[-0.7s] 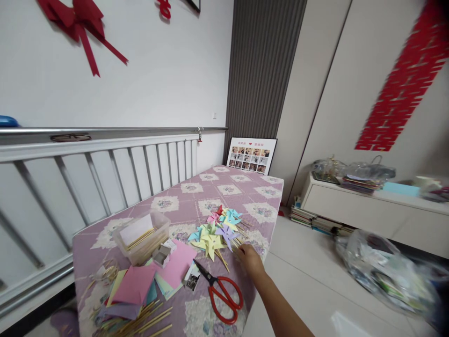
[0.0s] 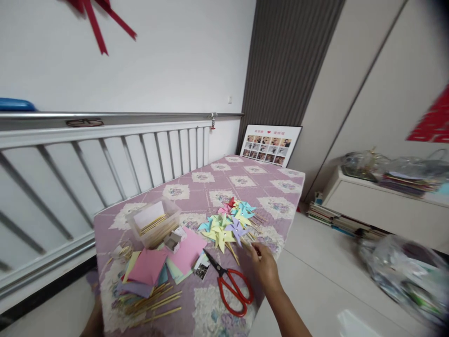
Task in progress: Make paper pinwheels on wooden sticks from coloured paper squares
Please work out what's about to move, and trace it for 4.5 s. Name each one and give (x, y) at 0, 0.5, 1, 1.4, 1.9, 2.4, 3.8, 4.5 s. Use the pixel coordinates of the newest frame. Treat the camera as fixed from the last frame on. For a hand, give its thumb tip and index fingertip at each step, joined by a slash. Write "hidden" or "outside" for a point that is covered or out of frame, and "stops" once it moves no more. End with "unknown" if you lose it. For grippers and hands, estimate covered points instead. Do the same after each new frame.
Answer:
right hand: (251, 248)/(249, 246) (183, 328)/(183, 313) (176, 317)/(178, 304) (176, 316)/(177, 307) stops

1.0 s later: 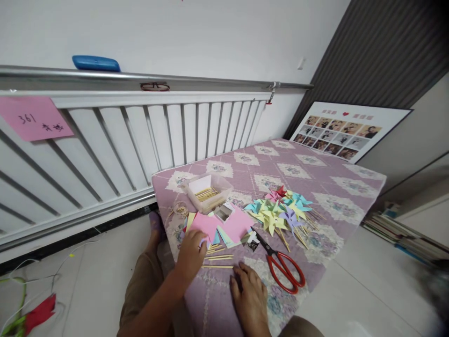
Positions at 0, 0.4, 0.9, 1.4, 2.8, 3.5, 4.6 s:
left hand: (203, 244)/(209, 240) (207, 228)/(209, 227) (213, 235)/(207, 222) (209, 234)/(207, 223) (204, 231)/(208, 230) (211, 245)/(209, 229) (205, 233)/(208, 229)

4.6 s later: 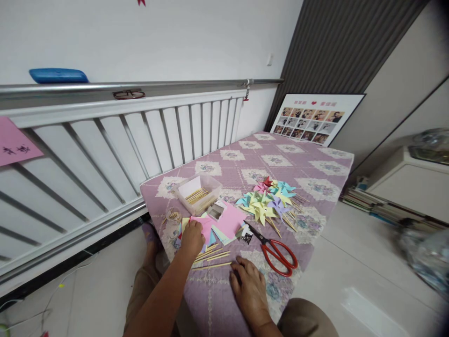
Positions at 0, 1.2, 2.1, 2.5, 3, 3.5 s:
pink paper square with diagonal cuts: (203, 227) (204, 227) (195, 225) (210, 236) (220, 293) (207, 299)
left hand: (200, 235)/(202, 230) (198, 233)/(201, 229) (178, 227)/(181, 222) (189, 262)/(193, 257) (215, 293)/(219, 284) (202, 297)/(201, 289)
right hand: (236, 274)/(231, 266) (206, 230)/(206, 230) (203, 229)/(205, 233) (215, 240)/(219, 249) (229, 303)/(230, 313) (278, 261)/(277, 259)

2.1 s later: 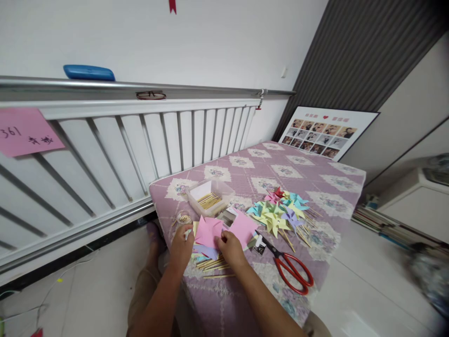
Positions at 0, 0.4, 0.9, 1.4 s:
pink paper square with diagonal cuts: (208, 232) (227, 245) (239, 308) (222, 313)
left hand: (191, 233)/(193, 227) (205, 271)/(207, 266) (235, 309)/(236, 299) (218, 311)/(215, 301)
right hand: (216, 237)/(219, 241) (233, 250)/(236, 260) (249, 322)/(250, 332) (296, 279)/(294, 277)

